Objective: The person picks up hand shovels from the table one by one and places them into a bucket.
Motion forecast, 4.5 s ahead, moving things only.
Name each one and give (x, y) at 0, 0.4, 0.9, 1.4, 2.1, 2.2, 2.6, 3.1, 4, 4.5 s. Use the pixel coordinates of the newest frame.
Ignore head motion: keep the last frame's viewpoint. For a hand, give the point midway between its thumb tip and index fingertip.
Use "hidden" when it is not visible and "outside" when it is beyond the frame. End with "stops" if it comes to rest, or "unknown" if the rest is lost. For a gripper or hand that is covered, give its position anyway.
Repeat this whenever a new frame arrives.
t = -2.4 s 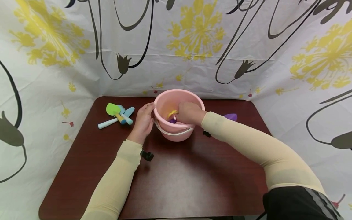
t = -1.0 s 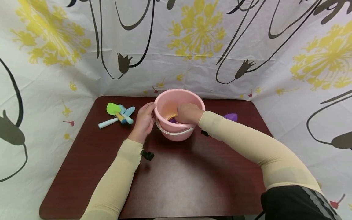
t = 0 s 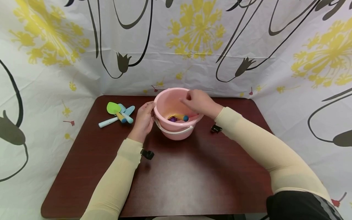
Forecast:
purple shovel with pink handle: (224, 119) (224, 119) (224, 119) (224, 119) (225, 119) (226, 120) (227, 120) (229, 120) (227, 114) (242, 124)
right hand: (188, 103) (210, 98) (222, 113) (224, 122) (223, 124) (222, 124) (219, 127) (216, 127) (221, 115) (226, 108)

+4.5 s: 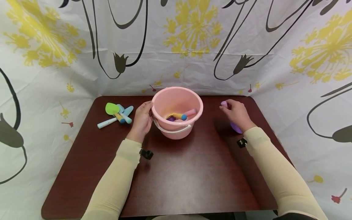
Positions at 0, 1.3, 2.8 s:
purple shovel with pink handle: (233, 120) (226, 114) (211, 89)
right hand: (225, 106) (230, 98) (222, 68)

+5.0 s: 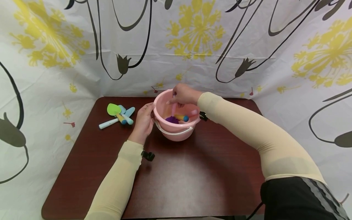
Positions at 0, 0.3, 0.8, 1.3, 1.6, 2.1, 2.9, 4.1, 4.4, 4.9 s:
right hand: (175, 103) (176, 104) (176, 100) (176, 100) (177, 100) (179, 96) (209, 97) (202, 101) stops

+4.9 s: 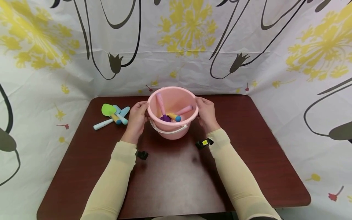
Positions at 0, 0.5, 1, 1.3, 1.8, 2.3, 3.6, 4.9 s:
green shovel with yellow handle: (112, 114) (112, 114) (112, 114) (112, 114) (113, 114) (113, 113) (111, 112) (116, 105)
left hand: (152, 102) (139, 104) (116, 116) (119, 117) (119, 117) (115, 117) (108, 115) (106, 105)

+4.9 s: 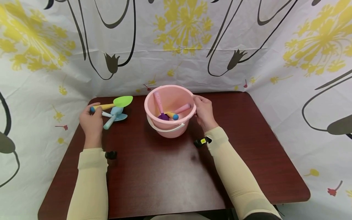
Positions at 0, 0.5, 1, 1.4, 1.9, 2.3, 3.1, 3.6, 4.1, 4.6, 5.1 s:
green shovel with yellow handle: (113, 105) (115, 100) (123, 96) (136, 95) (149, 93) (156, 95) (166, 99) (169, 101) (172, 102) (173, 105) (174, 106)
left hand: (103, 105) (98, 99) (106, 92) (122, 89) (138, 87) (148, 88) (162, 92) (166, 94) (170, 94) (172, 95) (173, 99)

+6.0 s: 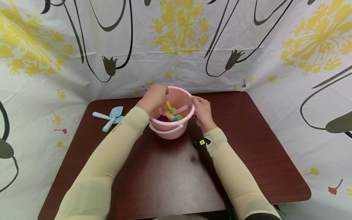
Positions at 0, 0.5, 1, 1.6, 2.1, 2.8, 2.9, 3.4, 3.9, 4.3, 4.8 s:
left hand: (170, 96) (169, 96) (170, 95) (160, 93) (133, 102) (109, 119) (110, 121) (111, 124) (110, 123) (107, 118) (105, 114)

